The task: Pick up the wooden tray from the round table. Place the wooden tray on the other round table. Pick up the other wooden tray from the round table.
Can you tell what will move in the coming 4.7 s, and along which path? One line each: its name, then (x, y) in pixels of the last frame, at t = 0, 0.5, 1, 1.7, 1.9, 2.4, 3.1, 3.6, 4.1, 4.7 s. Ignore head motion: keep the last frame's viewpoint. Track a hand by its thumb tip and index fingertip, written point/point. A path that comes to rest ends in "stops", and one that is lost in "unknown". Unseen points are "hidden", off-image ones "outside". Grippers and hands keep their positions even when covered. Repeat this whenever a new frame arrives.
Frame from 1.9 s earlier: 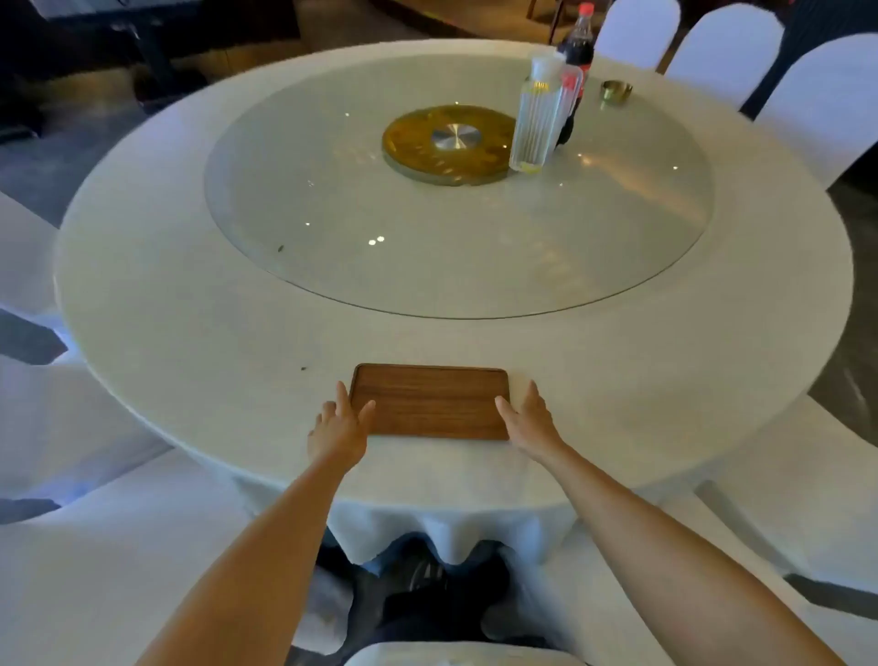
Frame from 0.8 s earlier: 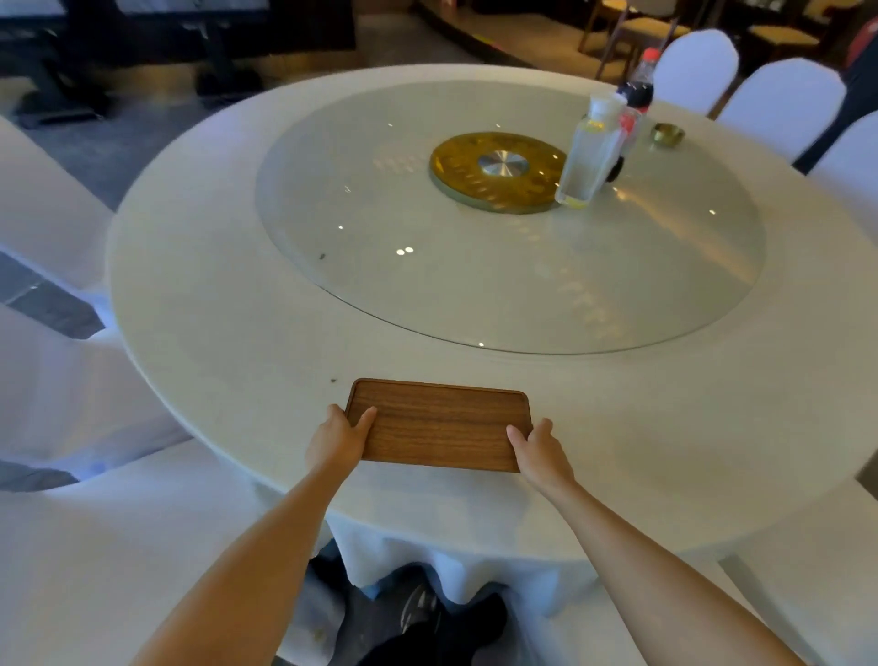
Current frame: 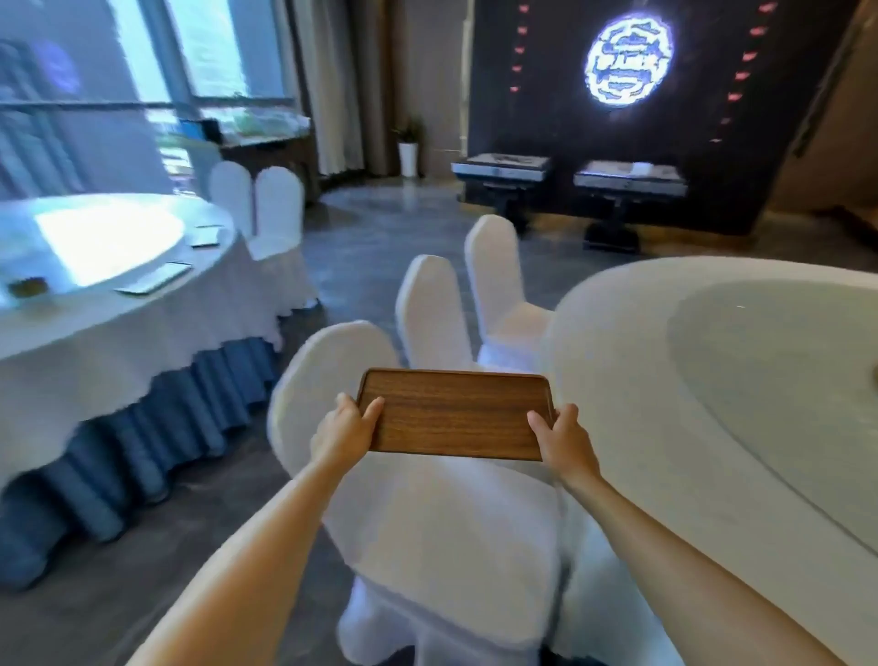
light brown wooden tray: (457, 413) (134, 394) (91, 325) (140, 265) (144, 253) (152, 255) (163, 270) stops
left hand: (378, 396)/(354, 415) (22, 408)/(1, 434) (11, 329)/outside (94, 269)/(86, 283) (102, 259)/(95, 272) (117, 262)/(109, 276) (131, 284)/(134, 295) (132, 286)/(137, 295) (127, 284)/(131, 294) (163, 247)/(166, 253)
right hand: (532, 409)/(551, 414) (208, 365)/(236, 363) (150, 304)/(175, 306) (174, 251)/(191, 255) (176, 240)/(191, 245) (180, 242)/(188, 246) (183, 255)/(190, 258) (186, 263)/(192, 265) (184, 260)/(193, 266) (201, 228)/(208, 233)

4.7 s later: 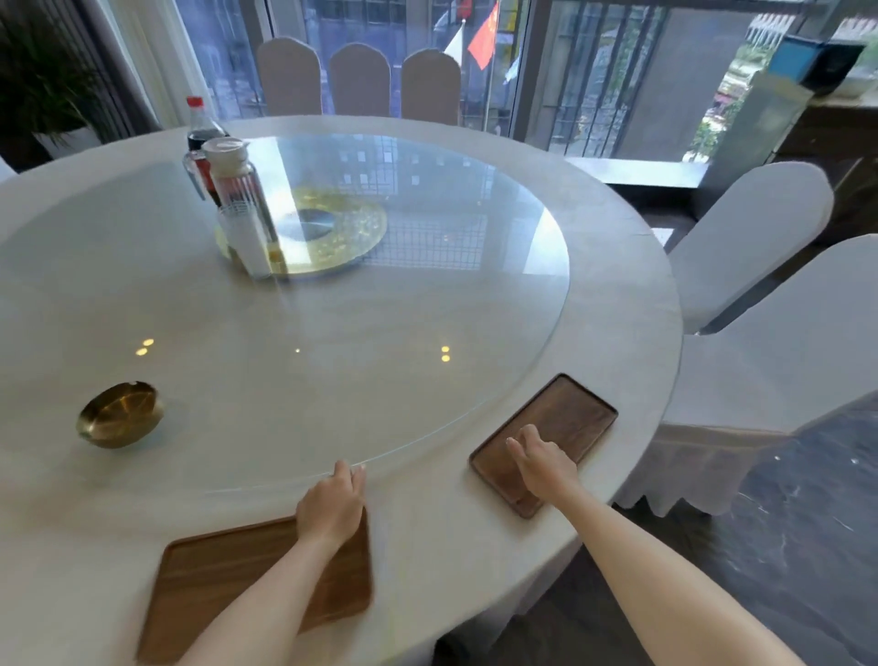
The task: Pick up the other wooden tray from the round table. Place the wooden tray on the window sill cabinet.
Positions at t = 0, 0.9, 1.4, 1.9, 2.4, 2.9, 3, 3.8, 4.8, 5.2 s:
dark brown wooden tray: (546, 439) (538, 444) (494, 430) (308, 505) (270, 567) (262, 576) (263, 576) (267, 570) (667, 541) outside
left hand: (357, 464)/(347, 485) (491, 463)/(461, 486) (436, 441)/(405, 465) (222, 513)/(189, 534) (183, 556)/(154, 575) (175, 568)/(150, 580) (174, 568)/(149, 583) (201, 569)/(180, 607) (613, 494)/(561, 513) outside
right hand: (510, 435)/(522, 449) (592, 396)/(599, 406) (564, 389)/(574, 405) (404, 464)/(418, 491) (367, 536)/(382, 559) (360, 548)/(370, 571) (359, 548)/(371, 569) (337, 541)/(366, 557) (777, 582)/(790, 616) outside

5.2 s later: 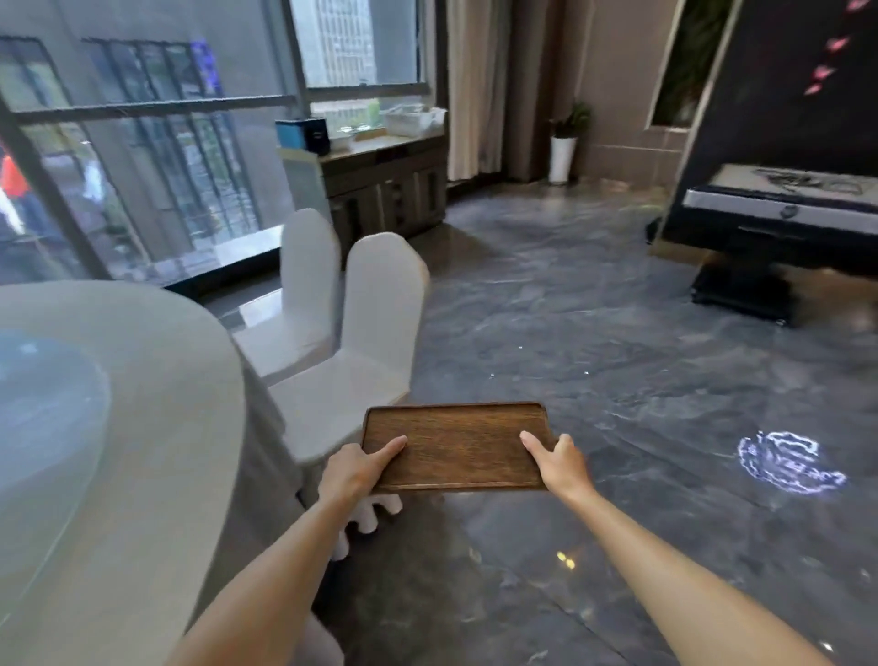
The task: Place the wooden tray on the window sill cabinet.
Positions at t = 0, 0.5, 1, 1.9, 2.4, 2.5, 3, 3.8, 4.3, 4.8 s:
light brown wooden tray: hidden hidden hidden hidden hidden hidden (454, 146) (414, 138) hidden hidden
dark brown wooden tray: (458, 446) (564, 328) (570, 235) (508, 171) (479, 157) (474, 155) (450, 142) (410, 136) (391, 131) (371, 134)
light brown wooden tray: hidden hidden hidden hidden hidden hidden (453, 149) (414, 142) hidden hidden
left hand: (405, 433)/(381, 466) (531, 312)/(509, 333) (545, 226)/(529, 242) (494, 165)/(486, 179) (467, 154)/(460, 166) (463, 152)/(457, 163) (442, 138)/(436, 150) (402, 134)/(399, 141) (385, 128)/(382, 137) (365, 133)/(364, 140)
right hand: (522, 431)/(545, 452) (614, 323)/(630, 345) (607, 228)/(618, 245) (528, 164)/(534, 175) (495, 151)/(500, 159) (489, 149)/(495, 155) (463, 136)/(466, 142) (419, 131)/(423, 137) (398, 125)/(402, 130) (377, 131)/(382, 134)

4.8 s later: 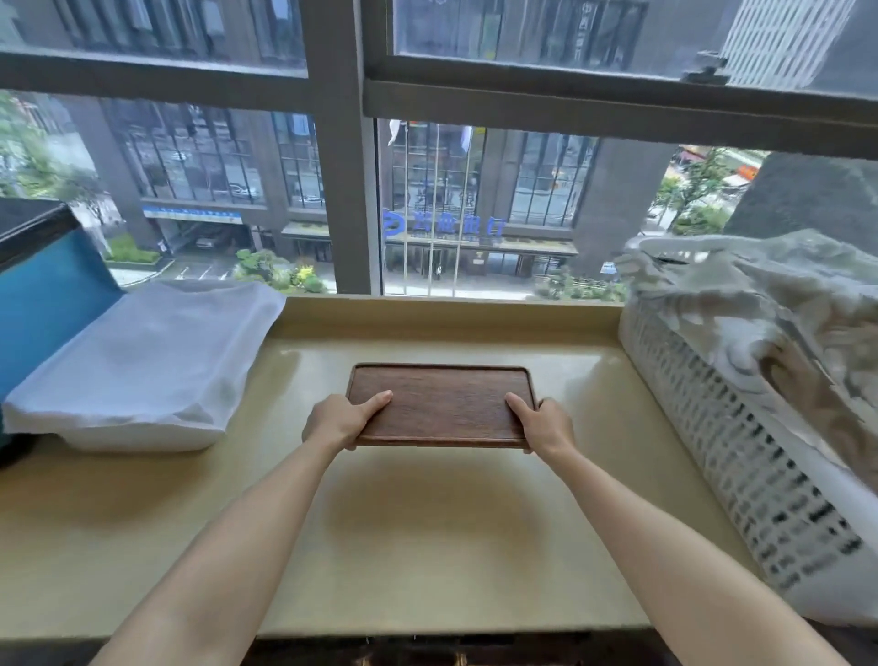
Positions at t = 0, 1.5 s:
dark brown wooden tray: (440, 404) (432, 342)
left hand: (390, 390)/(359, 427) (396, 329)/(362, 350)
right hand: (506, 392)/(526, 420) (487, 329)/(503, 343)

